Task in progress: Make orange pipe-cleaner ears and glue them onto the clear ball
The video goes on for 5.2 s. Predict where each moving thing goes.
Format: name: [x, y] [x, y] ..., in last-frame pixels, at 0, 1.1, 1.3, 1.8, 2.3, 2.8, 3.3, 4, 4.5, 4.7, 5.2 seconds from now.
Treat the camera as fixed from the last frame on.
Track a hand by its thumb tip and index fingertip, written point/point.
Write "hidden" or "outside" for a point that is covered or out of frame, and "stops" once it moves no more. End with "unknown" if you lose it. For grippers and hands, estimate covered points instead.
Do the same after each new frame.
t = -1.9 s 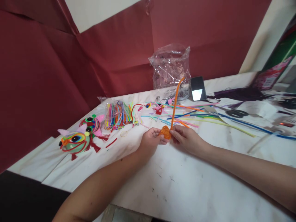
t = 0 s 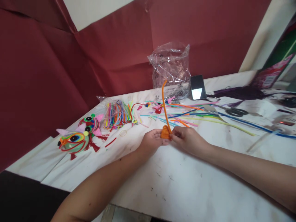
long orange pipe cleaner: [166, 115] [170, 116] [169, 117] [165, 117] [175, 120] [168, 135] [167, 134] [161, 125] [175, 119] [171, 158] [170, 152]
solid orange triangular pipe-cleaner ear: [165, 133] [168, 137] [169, 138] [170, 139] [157, 129] [159, 131] [162, 134] stops
left hand: [170, 142]/[166, 134] [169, 141]/[169, 138] [167, 143]/[170, 139] [167, 143]/[171, 139] [155, 128]/[156, 127] [162, 136]/[163, 137] [163, 137]/[164, 143] [158, 131]/[158, 127] [162, 134]/[161, 141] [164, 137]/[161, 142] [163, 139]/[162, 140]
right hand: [172, 136]/[175, 140] [170, 131]/[171, 137] [172, 131]/[173, 139] [175, 133]/[174, 139] [174, 128]/[170, 132] [172, 137]/[174, 146] [172, 133]/[179, 143] [172, 129]/[173, 135] [175, 136]/[169, 135] [172, 138]/[165, 135] [172, 140]/[172, 144]

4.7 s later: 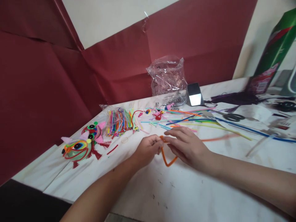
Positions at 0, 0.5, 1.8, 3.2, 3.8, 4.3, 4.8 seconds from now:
long orange pipe cleaner: [170, 163] [170, 157] [166, 143] [178, 146] [169, 155] [170, 154] [171, 150]
left hand: [163, 142]/[161, 147] [163, 144]/[161, 146] [154, 138]/[153, 138] [159, 136]/[156, 138] [164, 142]/[161, 142] [164, 143]/[162, 140] [167, 145]/[165, 146]
right hand: [171, 143]/[164, 141] [171, 145]/[171, 149] [169, 144]/[171, 150] [168, 136]/[171, 141] [165, 143]/[169, 149] [165, 141]/[170, 148] [168, 137]/[174, 141]

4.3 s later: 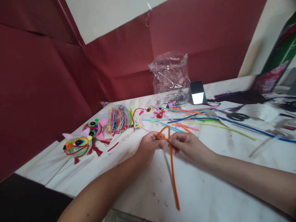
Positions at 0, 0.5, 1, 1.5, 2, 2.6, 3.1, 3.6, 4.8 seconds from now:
long orange pipe cleaner: [171, 153] [173, 148] [165, 157] [176, 163] [174, 152] [175, 146] [177, 143] [181, 146] [168, 152]
solid orange triangular pipe-cleaner ear: [162, 136] [162, 136] [162, 136] [162, 136] [162, 136] [160, 138] [160, 135] [157, 135] [153, 135]
left hand: [166, 142]/[163, 138] [168, 144]/[166, 144] [172, 149]/[169, 152] [163, 141]/[164, 142] [149, 128]/[150, 130] [160, 140]/[160, 140] [157, 135]/[157, 135] [155, 138]/[153, 135] [170, 145]/[169, 143]
right hand: [167, 139]/[171, 147] [170, 135]/[175, 140] [167, 141]/[171, 147] [169, 155]/[175, 159] [168, 141]/[174, 146] [172, 133]/[178, 140] [174, 131]/[180, 137] [176, 139]/[181, 142] [168, 141]/[171, 146]

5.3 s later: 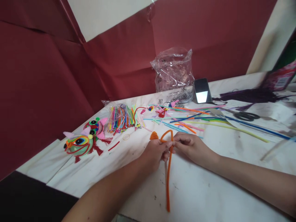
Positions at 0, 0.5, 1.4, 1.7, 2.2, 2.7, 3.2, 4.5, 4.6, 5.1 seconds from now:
long orange pipe cleaner: [170, 157] [167, 156] [167, 152] [170, 151] [170, 150] [171, 154] [171, 155] [182, 141] [178, 148] [183, 145]
left hand: [173, 142]/[173, 148] [173, 146]/[170, 150] [171, 144]/[169, 146] [173, 143]/[170, 142] [164, 140]/[164, 137] [174, 146]/[173, 143] [172, 146]/[170, 143] [174, 143]/[172, 138] [175, 144]/[173, 139] [173, 143]/[171, 143]
right hand: [172, 142]/[173, 150] [171, 142]/[172, 150] [171, 139]/[176, 146] [172, 139]/[180, 147] [172, 138]/[178, 145] [170, 144]/[179, 149] [170, 144]/[175, 150] [171, 143]/[179, 150] [172, 142]/[179, 149] [171, 143]/[177, 149]

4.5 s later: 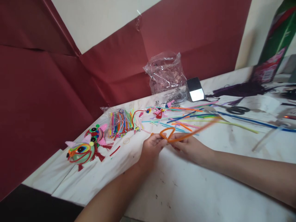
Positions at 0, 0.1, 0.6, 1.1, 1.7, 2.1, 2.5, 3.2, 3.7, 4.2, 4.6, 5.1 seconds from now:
long orange pipe cleaner: [177, 140] [174, 146] [178, 143] [175, 138] [175, 132] [174, 134] [172, 130] [174, 130] stops
left hand: [169, 142]/[168, 138] [171, 143]/[169, 139] [169, 142]/[168, 142] [167, 142]/[166, 143] [165, 140]/[166, 145] [163, 141]/[162, 146] [163, 140]/[162, 146] [163, 143]/[163, 148] [172, 147]/[169, 153] [172, 151]/[170, 156] [168, 148]/[168, 154] [164, 139]/[168, 146]
right hand: [166, 143]/[175, 149] [167, 142]/[175, 148] [167, 143]/[173, 147] [166, 143]/[169, 150] [168, 136]/[179, 145] [168, 138]/[176, 146] [171, 133]/[173, 135] [170, 132]/[169, 134] [169, 133]/[171, 139] [168, 135]/[176, 142] stops

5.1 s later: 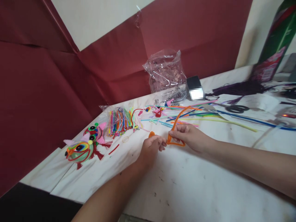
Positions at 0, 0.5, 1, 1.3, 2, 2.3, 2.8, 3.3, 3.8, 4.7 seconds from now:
long orange pipe cleaner: [173, 130] [166, 128] [169, 132] [169, 129] [170, 130] [170, 132] [168, 136] [169, 135] [168, 137] [170, 145]
left hand: [163, 138]/[167, 144] [162, 139]/[162, 144] [163, 140]/[162, 144] [165, 144]/[165, 148] [167, 144]/[166, 148] [166, 142]/[165, 145] [163, 142]/[163, 146] [155, 133]/[159, 138] [161, 139]/[162, 143] [164, 144]/[165, 146]
right hand: [168, 132]/[175, 139] [166, 136]/[172, 143] [167, 136]/[169, 141] [168, 133]/[169, 136] [167, 133]/[172, 140] [167, 132]/[170, 137] [171, 136]/[167, 136] [169, 131]/[172, 137] [169, 134]/[172, 141] [168, 140]/[169, 145]

